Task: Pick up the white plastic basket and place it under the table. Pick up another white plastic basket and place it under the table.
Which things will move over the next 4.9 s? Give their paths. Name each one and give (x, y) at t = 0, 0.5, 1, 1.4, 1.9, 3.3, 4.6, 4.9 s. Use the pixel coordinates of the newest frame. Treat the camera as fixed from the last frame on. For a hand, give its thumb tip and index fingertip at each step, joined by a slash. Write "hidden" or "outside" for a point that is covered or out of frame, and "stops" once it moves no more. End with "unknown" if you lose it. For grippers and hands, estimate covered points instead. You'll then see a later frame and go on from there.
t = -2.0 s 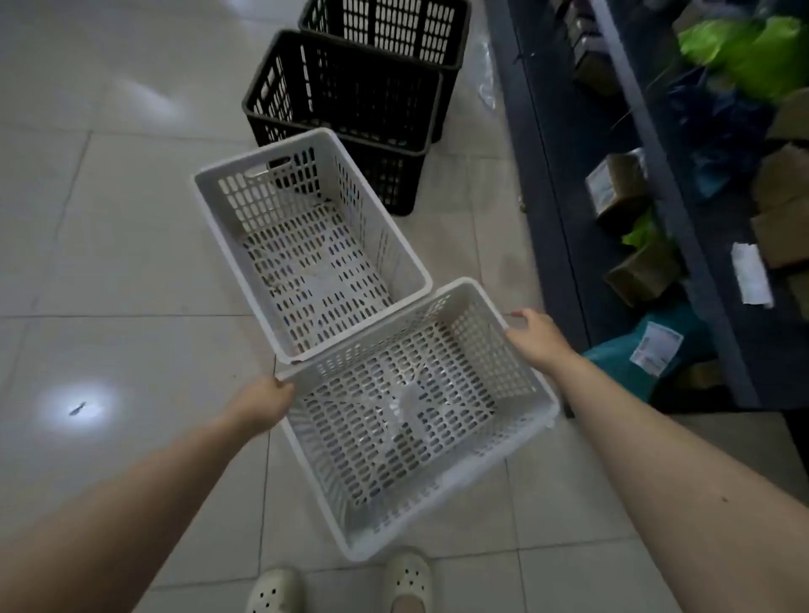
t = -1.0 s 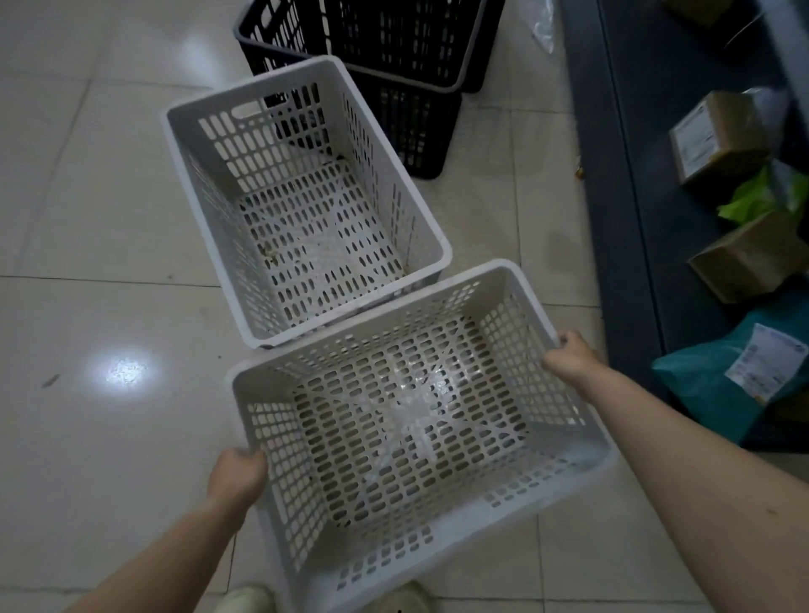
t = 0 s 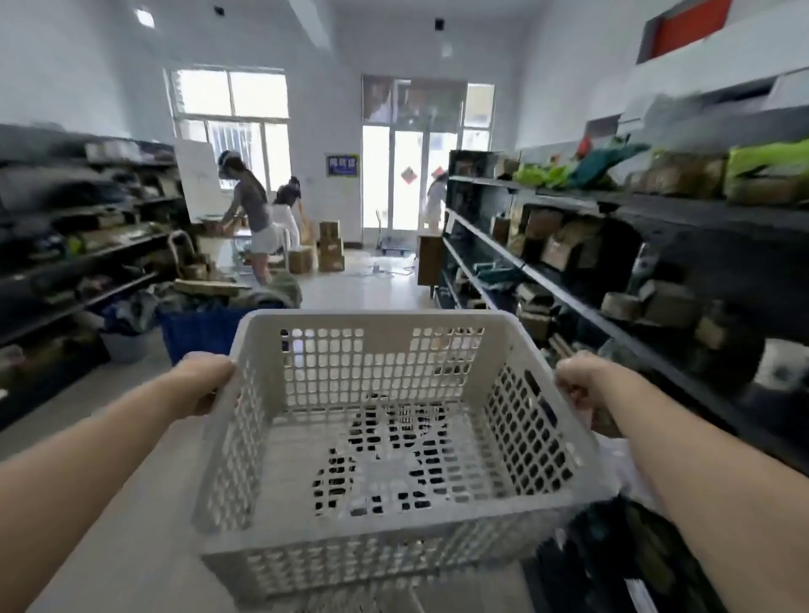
white plastic basket: (392, 449) (449, 431) outside hidden hidden outside hidden hidden
right hand: (562, 381)/(562, 379) (754, 379)/(762, 401) unknown

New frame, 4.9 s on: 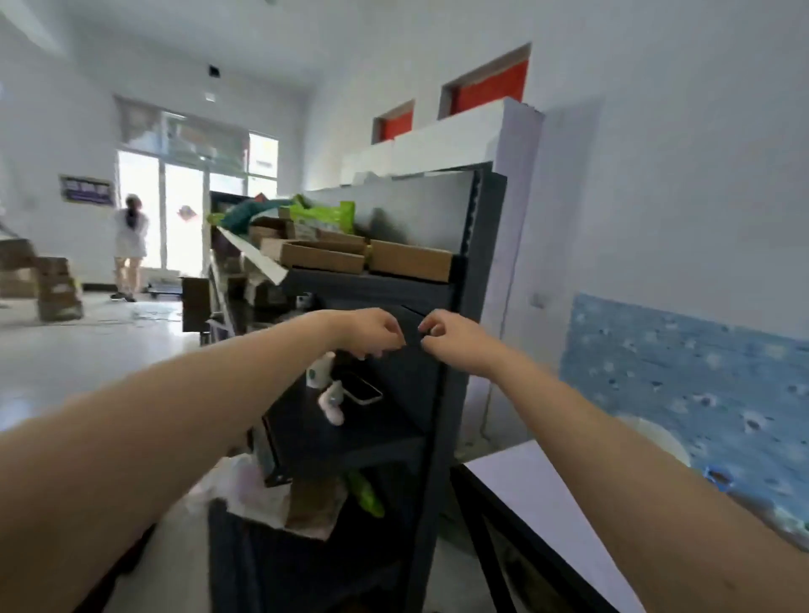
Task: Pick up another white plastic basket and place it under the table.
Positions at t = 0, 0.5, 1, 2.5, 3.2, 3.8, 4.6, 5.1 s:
left hand: (401, 341)/(405, 347) outside outside outside outside outside outside outside
right hand: (422, 340)/(418, 329) (11, 317)/(18, 299) outside outside outside outside outside (55, 555)/(37, 573)

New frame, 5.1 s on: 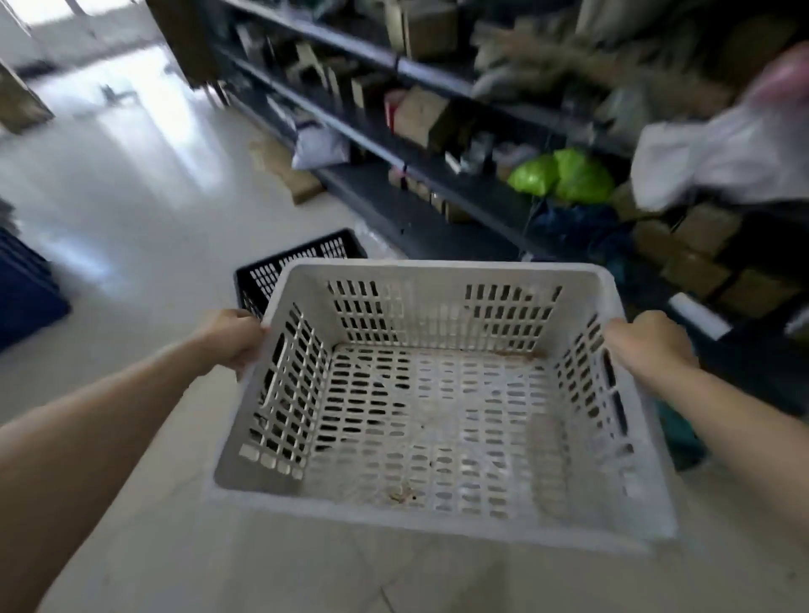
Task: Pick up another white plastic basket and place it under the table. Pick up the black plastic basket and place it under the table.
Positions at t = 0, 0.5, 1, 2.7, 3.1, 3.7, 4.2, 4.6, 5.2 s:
white plastic basket: (440, 402) hidden hidden outside outside outside outside outside hidden

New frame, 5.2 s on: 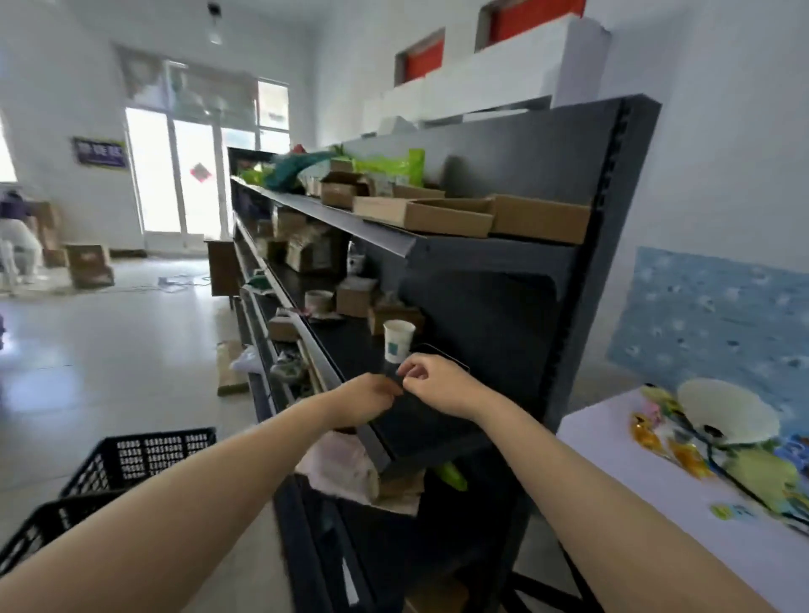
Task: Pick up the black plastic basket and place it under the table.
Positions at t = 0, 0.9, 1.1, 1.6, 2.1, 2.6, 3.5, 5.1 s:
black plastic basket: (44, 528) (44, 528) (44, 528) (44, 528) (44, 528) (83, 529) (75, 528) (79, 318)
left hand: (388, 399)/(401, 396) outside outside outside/(7, 362) outside outside outside unknown
right hand: (401, 379)/(393, 376) (106, 353)/(90, 335) (84, 354)/(69, 339) (67, 363)/(71, 357) (123, 430)/(133, 430) (147, 506)/(158, 506) (164, 488)/(171, 497) (15, 274)/outside

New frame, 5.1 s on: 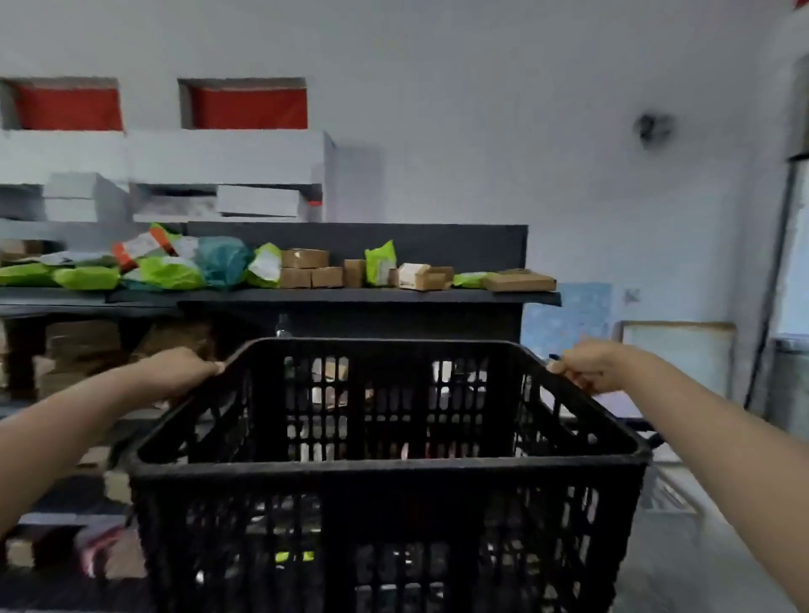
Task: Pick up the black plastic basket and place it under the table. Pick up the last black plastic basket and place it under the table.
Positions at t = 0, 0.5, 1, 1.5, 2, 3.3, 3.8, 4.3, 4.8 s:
black plastic basket: (389, 474) (615, 492) (776, 495) (726, 451) (692, 417) (633, 435) (636, 431) (643, 428) (643, 428)
right hand: (555, 374)/(562, 378) outside outside outside (798, 402)/(796, 400) (681, 424)/(680, 418) (680, 425)/(683, 423) (646, 408)/(645, 409) (605, 386)/(594, 384)

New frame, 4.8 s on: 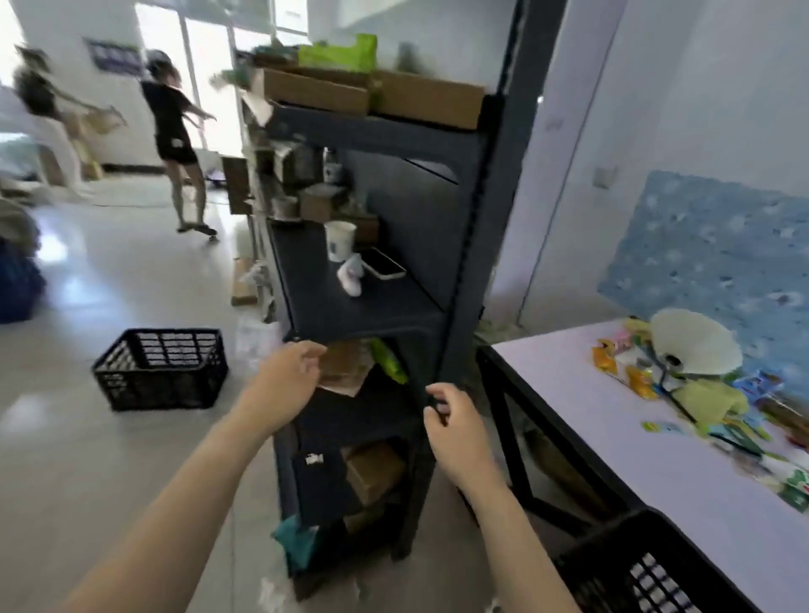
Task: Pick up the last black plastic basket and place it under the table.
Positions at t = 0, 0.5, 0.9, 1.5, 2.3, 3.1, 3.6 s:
left hand: (317, 361)/(329, 349) outside/(12, 303) (25, 325)/(25, 294) (3, 235)/outside (47, 194)/(55, 195) (106, 307)/(105, 312) (115, 340)/(112, 345)
right hand: (429, 403)/(426, 384) (157, 344)/(154, 336) (111, 324)/(103, 295) (77, 241)/(76, 221) (129, 199)/(136, 194) (198, 305)/(206, 305) (206, 338)/(218, 339)

